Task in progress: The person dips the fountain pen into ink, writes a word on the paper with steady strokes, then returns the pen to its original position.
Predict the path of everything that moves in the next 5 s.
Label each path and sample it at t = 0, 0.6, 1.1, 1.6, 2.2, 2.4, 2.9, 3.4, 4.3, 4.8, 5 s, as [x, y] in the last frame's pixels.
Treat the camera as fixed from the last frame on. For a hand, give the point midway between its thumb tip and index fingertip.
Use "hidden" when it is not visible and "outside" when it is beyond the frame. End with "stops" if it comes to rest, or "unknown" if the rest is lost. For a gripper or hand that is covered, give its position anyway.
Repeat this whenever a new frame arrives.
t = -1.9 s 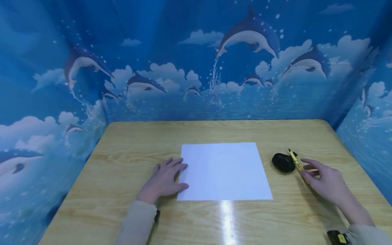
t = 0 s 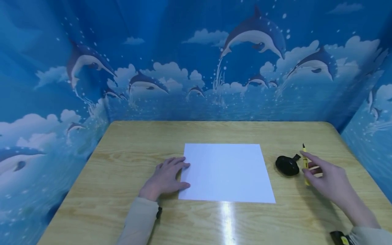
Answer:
yellow fountain pen: [306, 163] [300, 161] [295, 159] [289, 162] [294, 162] [302, 165] [307, 165] [310, 170] [306, 170] [303, 167] [298, 166]
right hand: [303, 161] [298, 161] [296, 161] [294, 164] [293, 163] [295, 163] [295, 161] [295, 165] [293, 166] [287, 160] [282, 160]

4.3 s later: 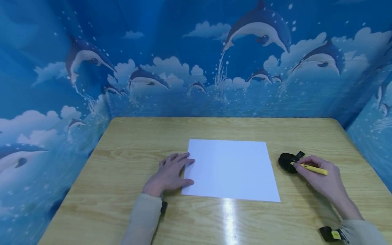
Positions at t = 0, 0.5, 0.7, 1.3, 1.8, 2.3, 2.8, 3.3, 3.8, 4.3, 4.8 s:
yellow fountain pen: [310, 168] [307, 165] [302, 164] [280, 158] [264, 152] [249, 150] [237, 148] [227, 149] [215, 148] [209, 148] [208, 149]
right hand: [297, 164] [290, 158] [285, 158] [265, 153] [250, 148] [236, 148] [226, 147] [216, 149] [205, 148] [200, 149] [199, 150]

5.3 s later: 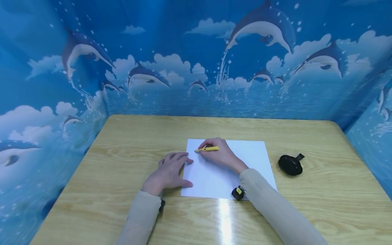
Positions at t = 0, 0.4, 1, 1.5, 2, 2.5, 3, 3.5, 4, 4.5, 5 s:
yellow fountain pen: [208, 149] [208, 149] [211, 150] [216, 150] [220, 150] [223, 151] [225, 151] [228, 151] [230, 151] [231, 151] [234, 151]
right hand: [198, 151] [199, 151] [202, 152] [207, 152] [211, 152] [214, 152] [216, 152] [219, 153] [221, 153] [222, 153] [225, 153]

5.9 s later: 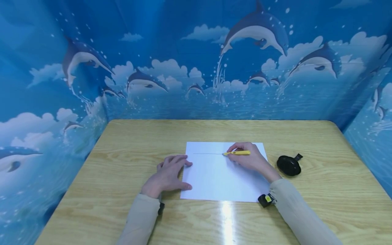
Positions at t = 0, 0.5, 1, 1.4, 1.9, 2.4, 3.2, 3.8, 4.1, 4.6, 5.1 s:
yellow fountain pen: [237, 153] [240, 154] [243, 153] [245, 154] [247, 154] [249, 155] [253, 155] [256, 155] [259, 155] [261, 156] [263, 157]
right hand: [227, 155] [230, 155] [233, 155] [235, 155] [237, 155] [240, 155] [243, 155] [246, 156] [248, 156] [251, 156] [253, 156]

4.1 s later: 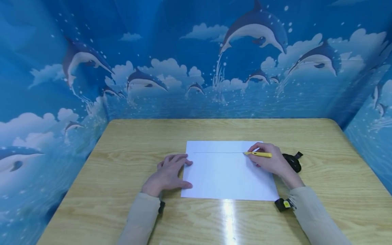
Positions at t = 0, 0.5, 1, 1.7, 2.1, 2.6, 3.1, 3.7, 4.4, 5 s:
yellow fountain pen: [258, 154] [261, 154] [263, 155] [266, 156] [265, 156] [263, 152] [250, 147] [239, 144] stops
right hand: [248, 154] [251, 155] [253, 155] [256, 156] [256, 156] [252, 150] [239, 146] [229, 143] stops

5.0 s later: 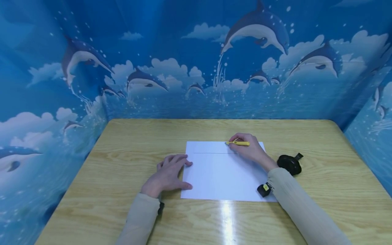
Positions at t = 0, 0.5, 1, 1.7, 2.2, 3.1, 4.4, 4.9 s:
yellow fountain pen: [238, 143] [238, 144] [238, 146] [238, 147] [238, 149] [239, 152] stops
right hand: [229, 143] [228, 144] [229, 145] [229, 147] [229, 150] [230, 154] [229, 156] [228, 158]

